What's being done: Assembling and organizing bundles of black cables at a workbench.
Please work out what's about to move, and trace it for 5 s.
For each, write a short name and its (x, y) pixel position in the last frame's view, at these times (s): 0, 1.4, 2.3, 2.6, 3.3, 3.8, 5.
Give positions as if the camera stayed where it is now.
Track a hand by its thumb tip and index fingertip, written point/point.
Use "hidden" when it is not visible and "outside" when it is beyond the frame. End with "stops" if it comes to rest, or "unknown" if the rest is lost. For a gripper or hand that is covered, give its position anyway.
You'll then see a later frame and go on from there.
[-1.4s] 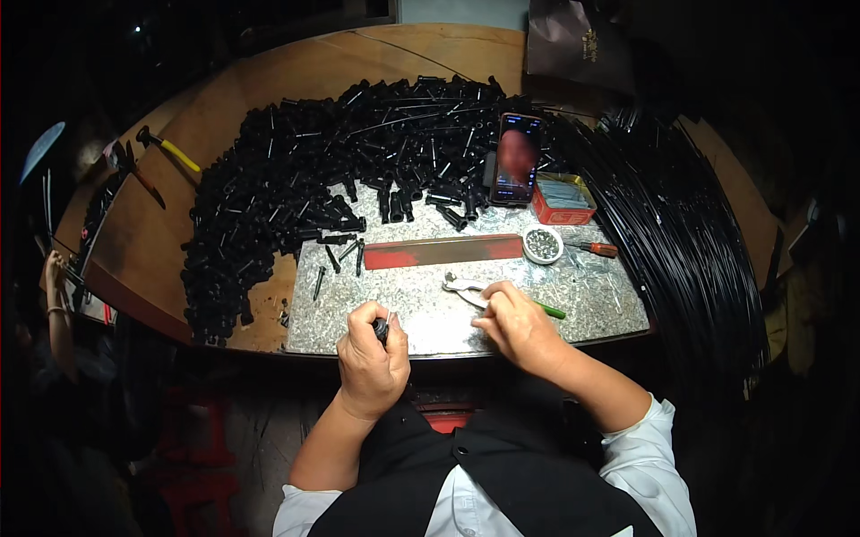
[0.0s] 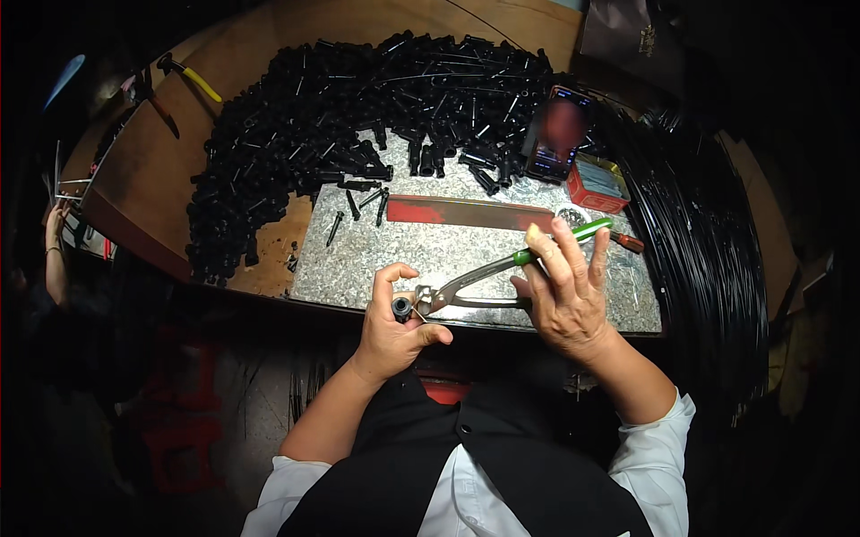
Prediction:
green-handled pliers: (486, 282) (471, 369) (487, 343) (482, 346) (481, 338) (539, 272) (549, 204)
black rib assembly with round plastic hub: (402, 309) (397, 328) (416, 330) (418, 330) (422, 323) (410, 325) hidden
left hand: (455, 339)/(414, 279) (429, 377)/(424, 331) (457, 382)/(446, 325) (453, 386)/(448, 320) (470, 362)/(447, 314) (463, 362)/(439, 302) unknown
right hand: (526, 276)/(531, 262) (499, 370)/(498, 394) (523, 363)/(507, 323) (522, 372)/(491, 335) (503, 362)/(498, 339) (556, 280)/(559, 269) (567, 226)/(574, 217)

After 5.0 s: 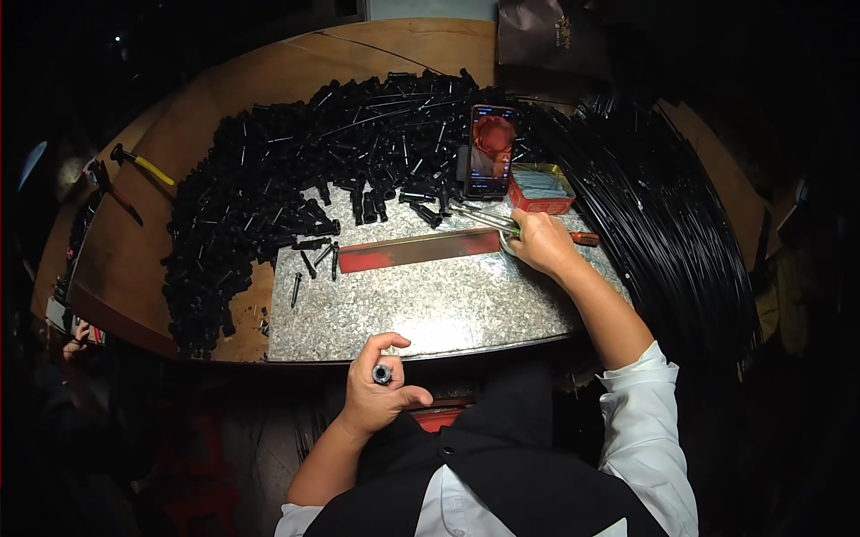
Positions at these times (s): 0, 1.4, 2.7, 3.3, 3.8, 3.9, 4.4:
green-handled pliers: (494, 222) (448, 355) (429, 365) (437, 368) (437, 366) (438, 365) (439, 373)
black rib assembly with round plastic hub: hidden (387, 369) (335, 367) (365, 369) (370, 366) (368, 367) (360, 368)
right hand: (516, 240)/(521, 228) (404, 372)/(406, 369) (459, 388)/(435, 348) (475, 370)/(435, 340) (483, 364)/(440, 339) (482, 368)/(438, 341) (490, 373)/(445, 351)

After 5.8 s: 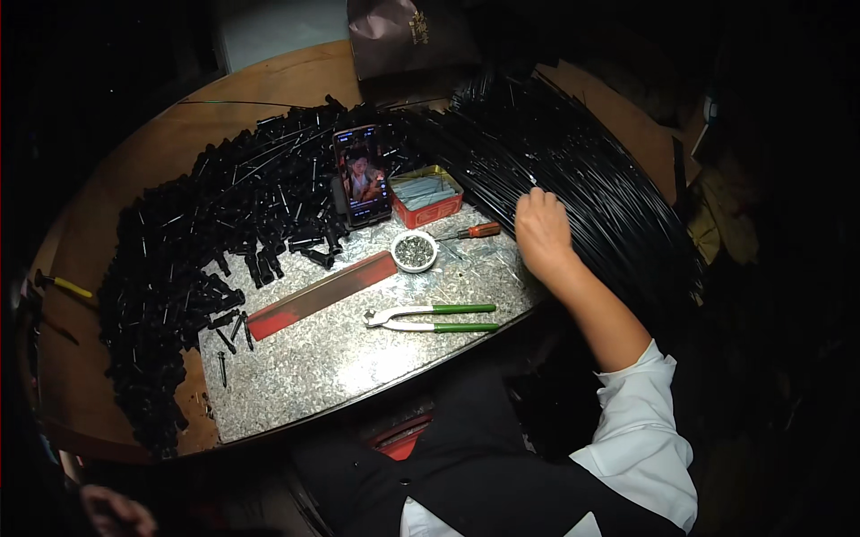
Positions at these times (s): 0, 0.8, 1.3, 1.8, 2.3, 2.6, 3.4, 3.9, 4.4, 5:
bundle of thin black rods: hidden (524, 168) (520, 115) (525, 98) (456, 76) (287, 293) (235, 313) (243, 323) (239, 319) (231, 319)
right hand: (530, 220)/(528, 212) (517, 185)/(523, 180) (529, 131)/(536, 134) (552, 113)/(570, 115) (508, 125)/(528, 140) (392, 316)/(424, 296) (350, 324)/(371, 328) (346, 343)/(366, 323) (346, 339)/(363, 322) (342, 343)/(348, 315)

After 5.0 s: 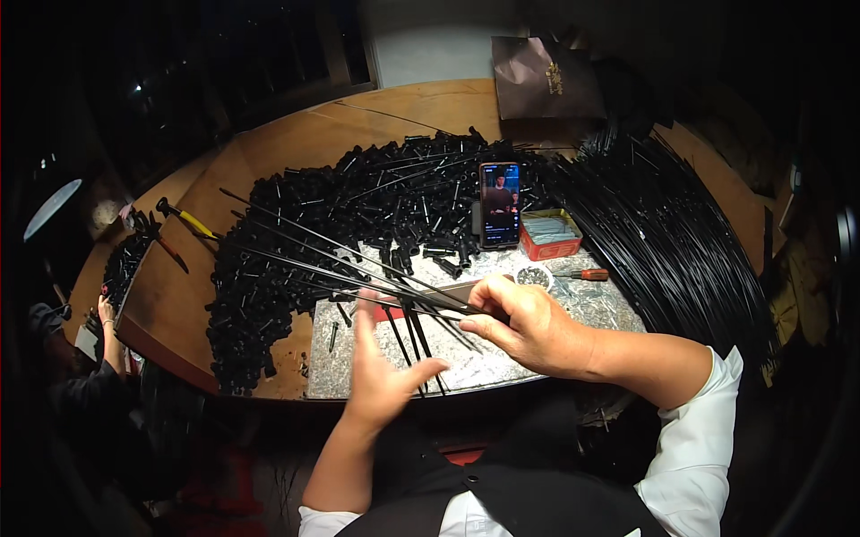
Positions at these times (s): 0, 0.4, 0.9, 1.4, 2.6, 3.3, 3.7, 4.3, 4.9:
bundle of thin black rods: (383, 285) (381, 294) (360, 308) (349, 317) (403, 287) (418, 243) (413, 307) (433, 376) (443, 363)
left hand: (443, 356)/(369, 288) (398, 289)/(369, 263) (379, 294)/(374, 283) (373, 304)/(369, 296) (432, 297)/(433, 270) (442, 236)/(444, 227) (446, 311)/(459, 297) (441, 412)/(461, 370) (467, 409)/(461, 357)
right hand: (469, 325)/(480, 306) (475, 363)/(462, 327) (609, 237)/(614, 239) (652, 223)/(658, 215) (464, 323)/(468, 312) (483, 380)/(479, 383) (472, 414)/(481, 422) (456, 419)/(448, 409) (482, 423)/(487, 411)

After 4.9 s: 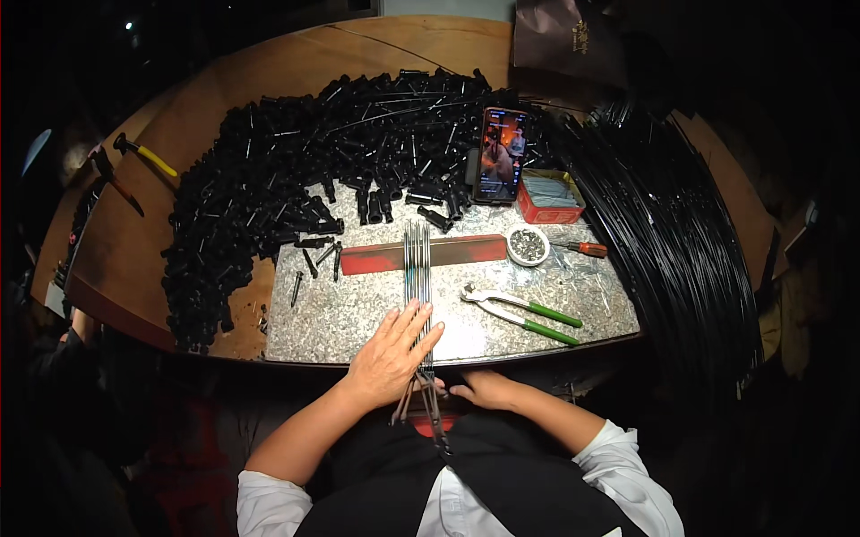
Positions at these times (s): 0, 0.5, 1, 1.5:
left hand: (441, 383)/(439, 324) (437, 389)/(441, 330) (425, 365)/(440, 314) (428, 382)/(436, 318)
right hand: (453, 392)/(458, 378) (488, 389)/(478, 366) (462, 399)/(447, 355) (444, 388)/(427, 370)

